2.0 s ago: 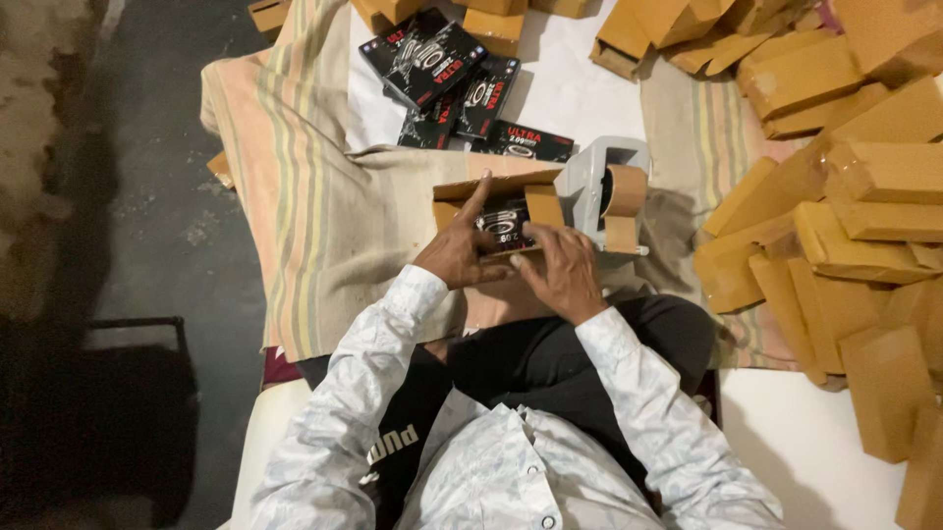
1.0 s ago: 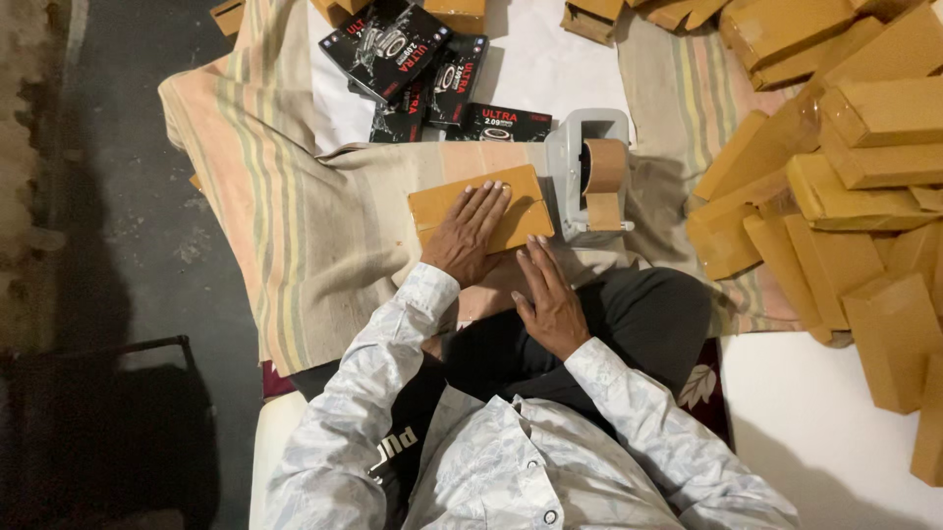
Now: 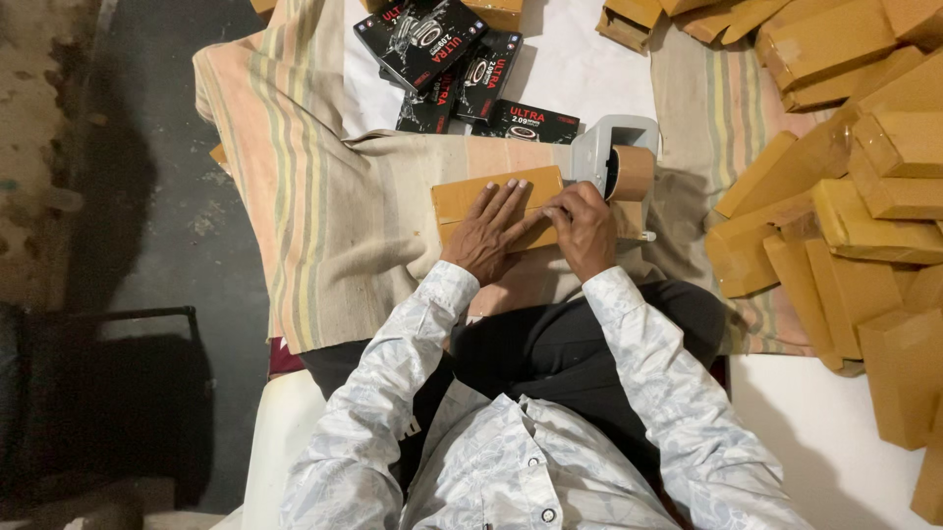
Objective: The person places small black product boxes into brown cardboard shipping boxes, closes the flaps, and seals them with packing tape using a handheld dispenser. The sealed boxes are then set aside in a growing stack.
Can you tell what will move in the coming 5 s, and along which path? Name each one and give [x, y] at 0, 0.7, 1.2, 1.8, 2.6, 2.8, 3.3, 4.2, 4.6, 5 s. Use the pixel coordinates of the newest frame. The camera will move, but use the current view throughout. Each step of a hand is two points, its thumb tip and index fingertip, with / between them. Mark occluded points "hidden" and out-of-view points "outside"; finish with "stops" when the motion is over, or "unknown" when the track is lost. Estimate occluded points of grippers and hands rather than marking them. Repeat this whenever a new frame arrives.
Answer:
brown cardboard shipping box: [498, 211] [501, 211] [502, 212] [498, 213] [497, 211] [495, 211] [493, 211] [491, 212] [488, 225] [481, 229]
strip of brown packing tape: [629, 219] [629, 219] [629, 219] [625, 223] [636, 229] [628, 250] [618, 260] [586, 284] [510, 242] [484, 225]
left hand: [521, 260]/[546, 205] [522, 261]/[535, 193] [520, 261]/[535, 194] [550, 244]/[599, 209] [557, 246]/[602, 211] [557, 244]/[601, 210] [558, 243]/[598, 209] [546, 250]/[513, 163] [499, 271]/[451, 205] [492, 278]/[443, 215]
right hand: [550, 209]/[554, 207] [617, 262]/[628, 259] [581, 283]/[582, 287] [637, 210]/[641, 233] [645, 229]/[642, 241] [632, 249]/[627, 260] [623, 259]/[615, 264] [593, 282]/[589, 286] [533, 249]/[527, 246] [493, 221]/[508, 217]

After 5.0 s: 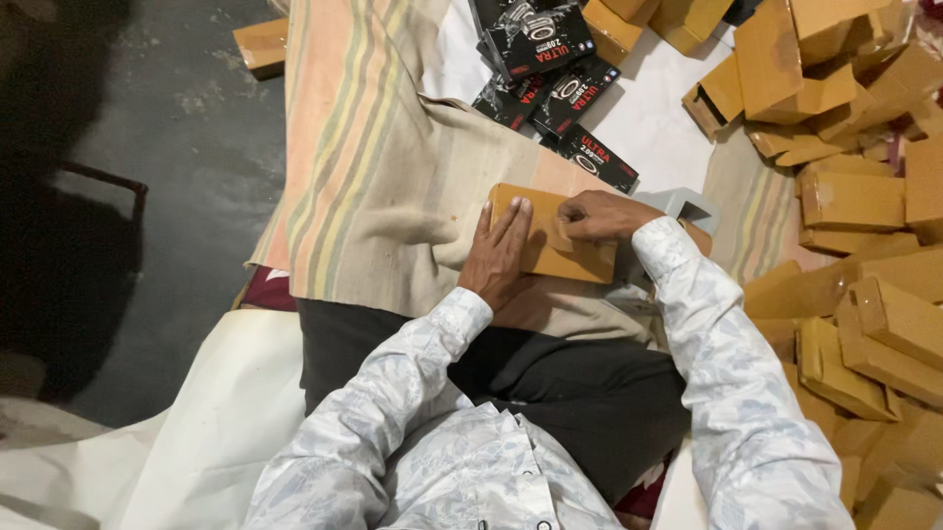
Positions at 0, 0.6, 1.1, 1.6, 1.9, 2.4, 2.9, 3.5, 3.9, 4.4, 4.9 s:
strip of brown packing tape: [558, 233] [559, 228] [554, 230] [556, 233] [560, 231] [581, 235] [563, 233] stops
left hand: [536, 283]/[527, 208] [541, 281]/[525, 207] [539, 287]/[538, 215] [538, 286]/[536, 214] [538, 286]/[536, 216] [534, 286]/[544, 217] [534, 287]/[523, 216] [541, 280]/[555, 219] [537, 282]/[528, 216] [543, 282]/[553, 220] [541, 282]/[539, 216]
right hand: [565, 231]/[577, 233] [562, 230]/[565, 235] [566, 233]/[577, 230] [576, 240]/[577, 235] [581, 236]/[576, 200] [602, 242]/[596, 207] [579, 233]/[558, 204] [573, 226]/[572, 200] [579, 222]/[568, 202] [573, 227]/[571, 208] [608, 225]/[622, 207]

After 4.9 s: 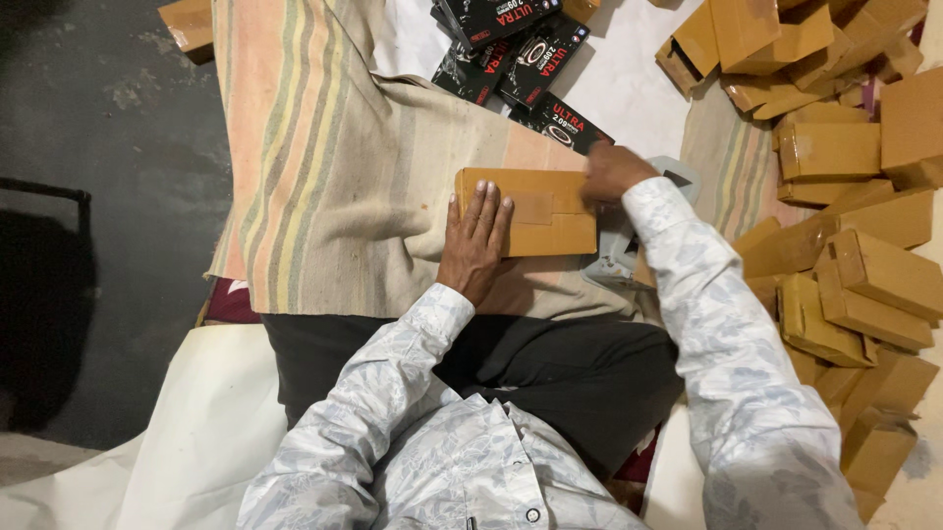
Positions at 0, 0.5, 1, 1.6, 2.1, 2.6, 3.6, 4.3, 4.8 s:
brown cardboard shipping box: [526, 212] [524, 215] [536, 207] [544, 198] [524, 215] [542, 204] [529, 206] [531, 186] [523, 174]
left hand: [515, 265]/[506, 199] [496, 242]/[493, 202] [519, 269]/[493, 190] [601, 199]/[610, 161] [519, 155]/[503, 150] [534, 151]/[522, 135] [519, 144]/[512, 121] [534, 149]/[498, 127] [522, 139]/[495, 138]
right hand: [579, 201]/[592, 180] [487, 249]/[522, 189] [503, 207]/[539, 157] [541, 251]/[580, 225] [522, 136]/[552, 107] [530, 229]/[578, 193] [517, 180]/[541, 156] [566, 170]/[576, 154] [527, 143]/[561, 155]

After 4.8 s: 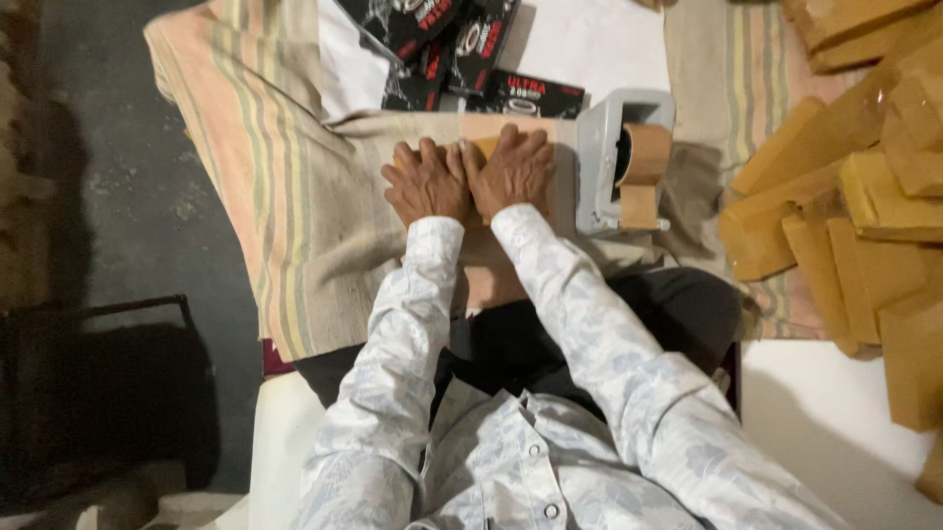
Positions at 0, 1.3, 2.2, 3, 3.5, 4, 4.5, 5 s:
brown cardboard shipping box: [474, 180] [481, 162] [477, 189] [459, 198] [469, 196] [505, 205] [514, 204] [514, 207]
left hand: [456, 148]/[433, 156] [468, 163]/[439, 129] [535, 205]/[503, 155] [398, 219]/[402, 200] [404, 230]/[394, 206] [449, 223]/[428, 193] [446, 241]/[429, 213] [467, 158]/[459, 166]
right hand: [466, 148]/[510, 145] [496, 142]/[527, 104] [484, 240]/[479, 221] [448, 141]/[477, 86] [433, 156]/[439, 111] [513, 159]/[543, 142] [396, 188]/[400, 132] [476, 162]/[479, 161]

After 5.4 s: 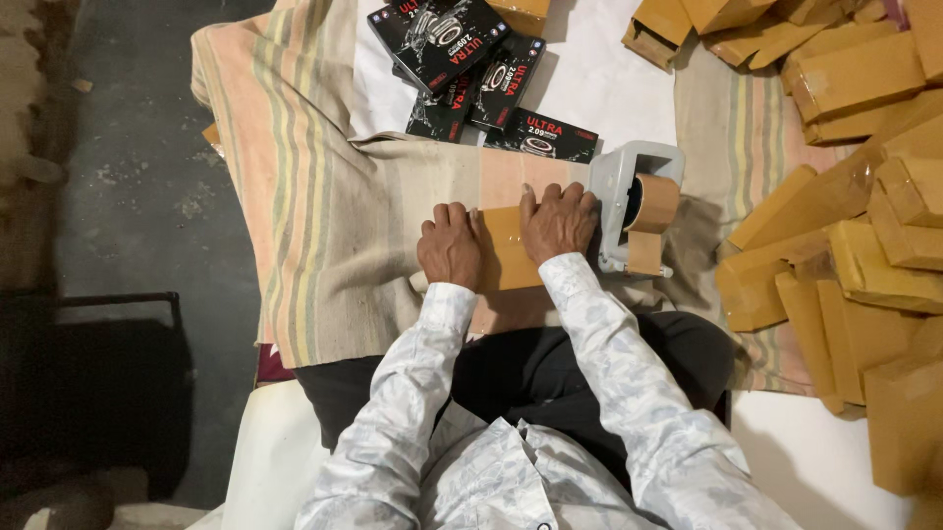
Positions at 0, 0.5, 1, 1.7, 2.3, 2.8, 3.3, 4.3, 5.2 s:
brown cardboard shipping box: [513, 246] [520, 257] [507, 205] [548, 132] hidden hidden hidden hidden hidden
left hand: [476, 212]/[461, 219] [471, 219]/[456, 230] [478, 221]/[450, 239] [497, 220]/[490, 208] [523, 235]/[490, 209] [511, 235]/[487, 211] [515, 252]/[497, 223] [530, 251]/[515, 238] [526, 238]/[523, 236]
right hand: [529, 191]/[554, 201] [528, 267]/[563, 234] [528, 172]/[571, 147] [574, 201]/[558, 202] outside [489, 312]/[482, 306] [558, 348]/[561, 344] [535, 331]/[549, 335] [690, 126]/[688, 118]

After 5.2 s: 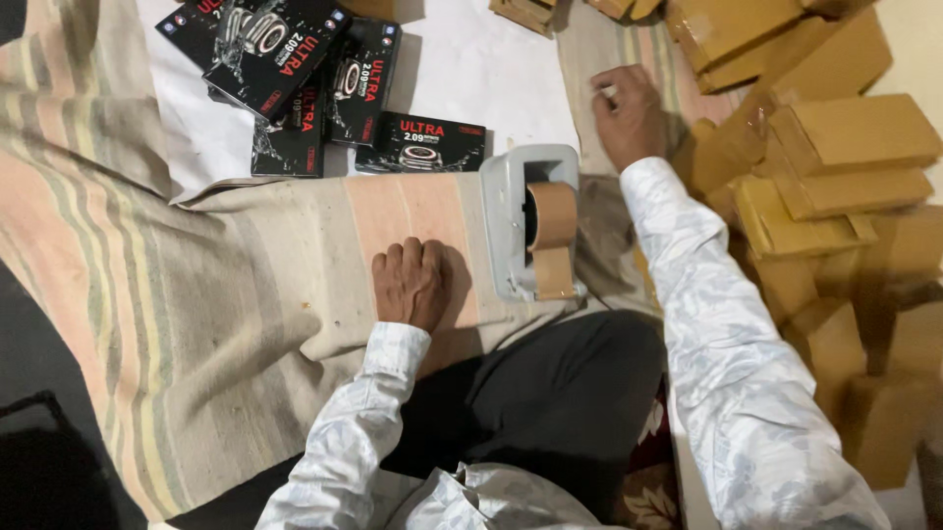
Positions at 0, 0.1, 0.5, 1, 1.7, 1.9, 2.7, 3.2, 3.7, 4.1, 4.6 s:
open brown cardboard box: hidden hidden hidden [596, 25] [601, 105] [601, 105] [601, 105] [601, 105] [601, 105] [601, 105] hidden
open brown cardboard box: hidden hidden hidden [670, 1] outside outside [436, 284] [396, 275] stops
black ULTRA product box: [421, 147] [421, 147] [421, 147] [421, 147] [421, 147] [421, 147] [421, 147] [421, 147] [430, 130] [431, 122] [511, 56]
left hand: [437, 258]/[432, 256] [439, 258]/[432, 255] [439, 258]/[431, 250] [446, 262]/[437, 257] [453, 262]/[443, 254] [453, 255]/[444, 250] [480, 384]/[473, 377] [316, 380]/[314, 379] [284, 338]/[291, 343] [281, 328]/[295, 332] [255, 331]/[278, 326]
right hand: [602, 94]/[598, 84] [609, 71]/[603, 59] outside [629, 79]/[627, 97] [573, 20]/outside [607, 12]/outside [413, 339]/[407, 331] [514, 300]/[503, 295] [454, 145]/[458, 94] [460, 147]/[476, 103] [561, 79]/[571, 58]

